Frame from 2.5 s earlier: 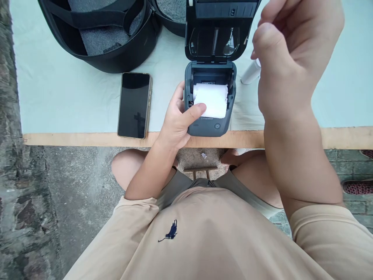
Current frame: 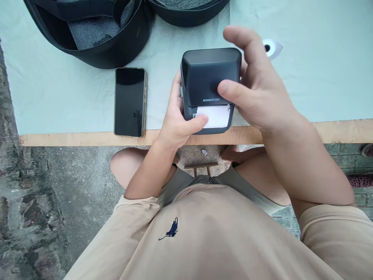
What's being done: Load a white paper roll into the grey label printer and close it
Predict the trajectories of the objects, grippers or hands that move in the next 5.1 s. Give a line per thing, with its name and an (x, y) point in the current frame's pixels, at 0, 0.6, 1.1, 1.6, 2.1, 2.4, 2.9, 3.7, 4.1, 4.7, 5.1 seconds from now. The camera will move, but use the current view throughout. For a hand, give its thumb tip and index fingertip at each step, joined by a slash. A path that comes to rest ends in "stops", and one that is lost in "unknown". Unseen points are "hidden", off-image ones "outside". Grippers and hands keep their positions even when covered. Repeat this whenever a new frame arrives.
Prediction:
grey label printer: (210, 89) (208, 92) (208, 91) (207, 90) (208, 90) (206, 87) (207, 87) (207, 89) (207, 84) stops
thin white paper roll with wide black core: (212, 117) (211, 121) (211, 120) (210, 119) (211, 119) (209, 114) (206, 91) (216, 76) outside (335, 44) (332, 44)
left hand: (210, 122)/(192, 70) (198, 90)/(203, 77) (180, 77)/(209, 73) (172, 75)/(205, 71) (174, 77)/(202, 76) (165, 70)/(209, 69) (181, 81)/(205, 76) (189, 83)/(207, 83) (178, 80)/(206, 77) (180, 76)/(209, 75) (182, 77)/(208, 75)
right hand: (220, 86)/(223, 34) (213, 101)/(215, 47) (214, 91)/(215, 44) (220, 83)/(216, 44) (217, 98)/(216, 40) (217, 101)/(225, 28) outside/(275, 30) (226, 94)/(218, 67) outside (323, 68)/(352, 5) (254, 76)/(265, 18)

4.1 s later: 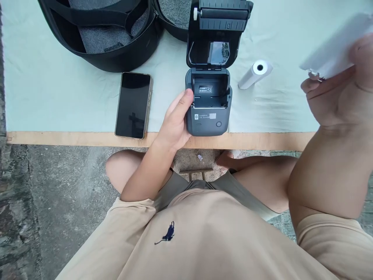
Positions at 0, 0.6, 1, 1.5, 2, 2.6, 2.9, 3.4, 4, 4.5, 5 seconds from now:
grey label printer: (209, 93) (212, 92) (211, 92) (209, 93) (212, 96) (213, 96) (206, 91) (202, 91) (199, 89) (203, 89) (208, 93)
thin white paper roll with wide black core: (338, 51) (312, 69) (308, 71) stops
white paper roll with narrow core: (254, 75) (254, 75) (254, 75) (265, 59) (224, 82) (214, 94) (203, 95) (202, 95) (202, 96) (206, 98) (210, 104)
left hand: (184, 88)/(208, 88) (187, 85)/(211, 86) (188, 86)/(211, 86) (187, 86)/(208, 87) (200, 90)/(212, 90) (200, 91)/(213, 93) (180, 84)/(204, 89) (200, 101)/(199, 85) (196, 97)/(193, 84) (209, 110)/(196, 86) (209, 121)/(198, 90)
right hand: (364, 40)/(357, 23) (304, 86)/(323, 41) (249, 89)/(258, 44) (256, 73)/(279, 14) (229, 87)/(217, 76) (221, 87)/(213, 89) (211, 98)/(203, 102) (234, 82)/(225, 89) (210, 116)/(217, 55) (213, 108)/(229, 48) (214, 105)/(232, 41)

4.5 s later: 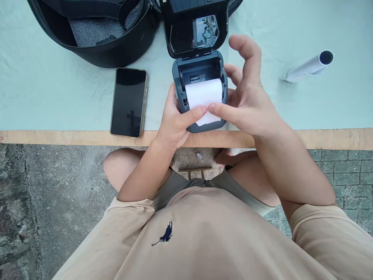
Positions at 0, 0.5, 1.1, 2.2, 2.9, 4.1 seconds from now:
grey label printer: (200, 86) (206, 90) (214, 93) (208, 96) (212, 99) (215, 92)
white paper roll with narrow core: (204, 95) (208, 101) (214, 105) (207, 126) (210, 127) (211, 104)
left hand: (206, 108)/(193, 83) (207, 119)/(195, 87) (212, 130)/(204, 87) (189, 99)/(200, 82) (178, 83)/(205, 81) (183, 83)/(210, 84)
right hand: (211, 106)/(227, 40) (212, 102)/(231, 32) unknown

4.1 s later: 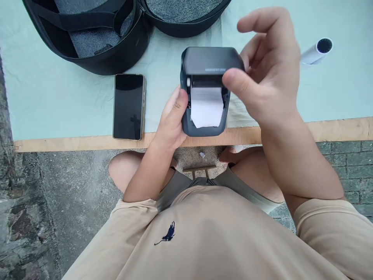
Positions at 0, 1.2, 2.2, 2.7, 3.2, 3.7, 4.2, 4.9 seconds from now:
grey label printer: (208, 91) (207, 91) (201, 87) (202, 84) (205, 87) (201, 90) (200, 88) (195, 85)
thin white paper roll with wide black core: (316, 52) (316, 52) (316, 52) (312, 51) hidden (203, 83) (200, 90) (195, 92)
white paper roll with narrow core: (206, 103) (225, 80) (263, 58) stops
left hand: (177, 84)/(204, 83) (189, 87)/(205, 84) (174, 81)/(199, 74) (177, 82)/(201, 79) (185, 85)/(200, 80) (188, 89)/(197, 79) (179, 86)/(197, 83) (194, 101)/(189, 84)
right hand: (221, 80)/(234, 34) (237, 93)/(227, 58) (296, 57)/(333, 0) (300, 65)/(319, 23) (249, 76)/(235, 6) (215, 89)/(209, 88) (207, 99)/(206, 101) (206, 104)/(217, 63)

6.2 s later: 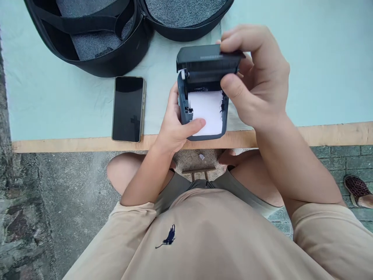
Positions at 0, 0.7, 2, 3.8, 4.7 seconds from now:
grey label printer: (205, 93) (204, 103) (202, 99) (202, 95) (205, 94)
thin white paper roll with wide black core: (205, 105) (207, 130) (204, 125) (347, 42) (312, 65)
left hand: (207, 122)/(192, 85) (202, 123)/(191, 84) (171, 87)/(196, 84) (179, 91)/(197, 88) (185, 88)/(198, 82)
right hand: (226, 78)/(220, 52) (212, 109)/(212, 66) (215, 118)/(212, 58) (359, 34)/(353, 23) (255, 80)/(278, 31)

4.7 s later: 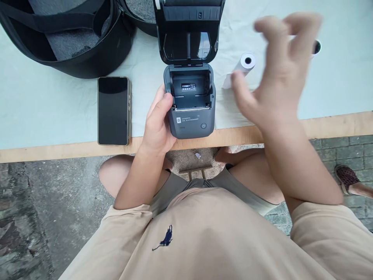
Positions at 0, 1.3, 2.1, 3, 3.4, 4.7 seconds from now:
grey label printer: (190, 93) (188, 93) (191, 96) (183, 90) (186, 92) (190, 99)
white paper roll with narrow core: (242, 68) (266, 25) (196, 86) (187, 98) (190, 101) (196, 123)
left hand: (168, 88)/(182, 81) (166, 88)/(186, 82) (173, 90)/(178, 75) (187, 107)/(172, 79) (191, 110)/(177, 81) (191, 121)/(178, 84)
right hand: (240, 77)/(259, 26) (248, 42)/outside (207, 93)/(196, 90) (196, 112)/(202, 50) (204, 99)/(220, 33) (199, 100)/(196, 60)

